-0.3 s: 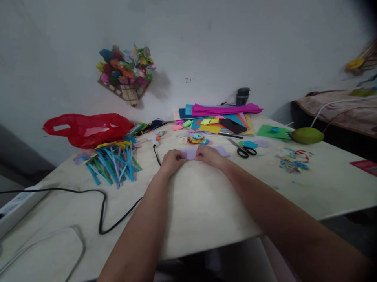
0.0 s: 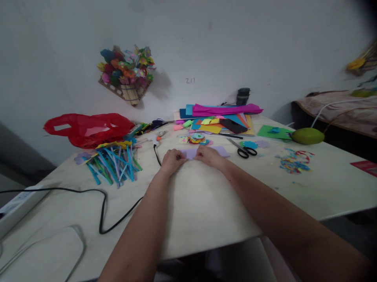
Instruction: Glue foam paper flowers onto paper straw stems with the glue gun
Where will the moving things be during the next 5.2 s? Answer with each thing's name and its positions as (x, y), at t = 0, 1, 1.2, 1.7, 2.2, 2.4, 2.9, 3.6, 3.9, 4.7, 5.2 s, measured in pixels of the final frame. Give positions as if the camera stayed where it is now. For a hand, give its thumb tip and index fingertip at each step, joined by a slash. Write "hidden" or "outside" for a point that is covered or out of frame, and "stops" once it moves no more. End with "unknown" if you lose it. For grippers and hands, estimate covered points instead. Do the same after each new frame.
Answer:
left hand: (187, 160)/(184, 159) (187, 158)/(182, 159) (186, 158)/(181, 159) (184, 157)/(179, 158) (184, 157)/(177, 160) (182, 157)/(173, 154) (190, 156)/(181, 146) (176, 155)/(175, 145) (193, 158)/(192, 158) (203, 163)/(197, 156) (201, 161)/(195, 156)
right hand: (195, 158)/(198, 158) (192, 157)/(198, 158) (192, 157)/(198, 158) (192, 157)/(197, 158) (192, 158)/(198, 155) (192, 158)/(196, 143) (192, 158)/(196, 141) (191, 157)/(198, 141) (194, 156)/(198, 142) (199, 156)/(202, 143) (198, 155)/(199, 145)

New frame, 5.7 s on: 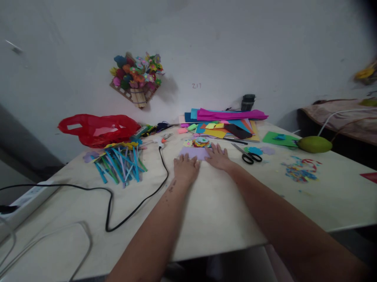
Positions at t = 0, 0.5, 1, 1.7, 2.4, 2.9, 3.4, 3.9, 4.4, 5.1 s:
lavender paper sheet: (201, 154) (202, 153) (201, 155) (194, 155) (192, 155) stops
left hand: (199, 162)/(197, 156) (198, 161)/(195, 156) (194, 159)/(192, 155) (193, 161)/(189, 154) (189, 160)/(187, 155) (190, 159)/(187, 154) (190, 160)/(186, 154) (191, 160)/(186, 154) (191, 160)/(186, 154) (187, 159)/(185, 153)
right hand: (205, 157)/(206, 147) (208, 157)/(208, 145) (207, 162)/(208, 163) (196, 166)/(197, 153) (195, 170)/(193, 157) (194, 175)/(190, 158) unknown

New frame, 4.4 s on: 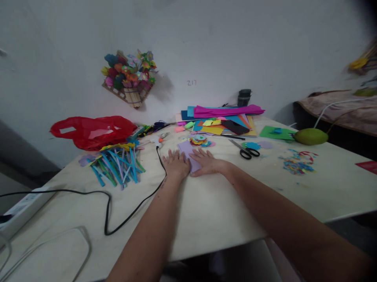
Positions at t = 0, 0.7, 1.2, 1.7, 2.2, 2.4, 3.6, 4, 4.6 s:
lavender paper sheet: (190, 154) (190, 152) (189, 152) (189, 153) (190, 151) (187, 152) (185, 152) (175, 149) (165, 147)
left hand: (189, 159)/(184, 153) (184, 158)/(183, 152) (184, 159)/(185, 152) (184, 158)/(183, 152) (181, 158)/(177, 153) (184, 158)/(177, 156) (176, 150)/(173, 151) (163, 154)/(160, 153) unknown
right hand: (191, 177)/(189, 154) (191, 177)/(186, 160) (192, 175)/(188, 172) (184, 182)/(186, 171) (182, 175)/(182, 163) (190, 161)/(189, 159) (193, 157)/(192, 154) (183, 158)/(181, 153) (162, 147)/(164, 141)

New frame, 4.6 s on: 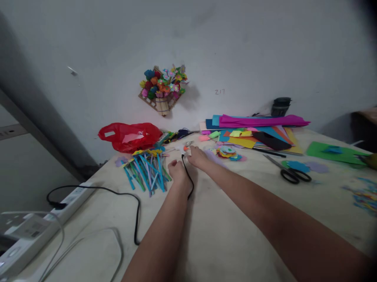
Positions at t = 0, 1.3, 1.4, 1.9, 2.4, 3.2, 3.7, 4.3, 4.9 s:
lavender paper sheet: (213, 159) (213, 159) (213, 159) (225, 173) (228, 177) (217, 178) (215, 180) (213, 182) (211, 181)
white corded glue gun: (186, 149) (192, 136) (194, 135) (224, 141) (233, 150) (232, 152) (230, 154) (228, 154) (225, 152)
right hand: (189, 156)/(190, 150) (192, 142)/(194, 135) (194, 141)/(195, 135) (223, 150)/(222, 149) (226, 157)/(226, 155) (225, 156)/(225, 159) (222, 159)/(223, 161) (219, 157)/(222, 164) (218, 158)/(221, 162)

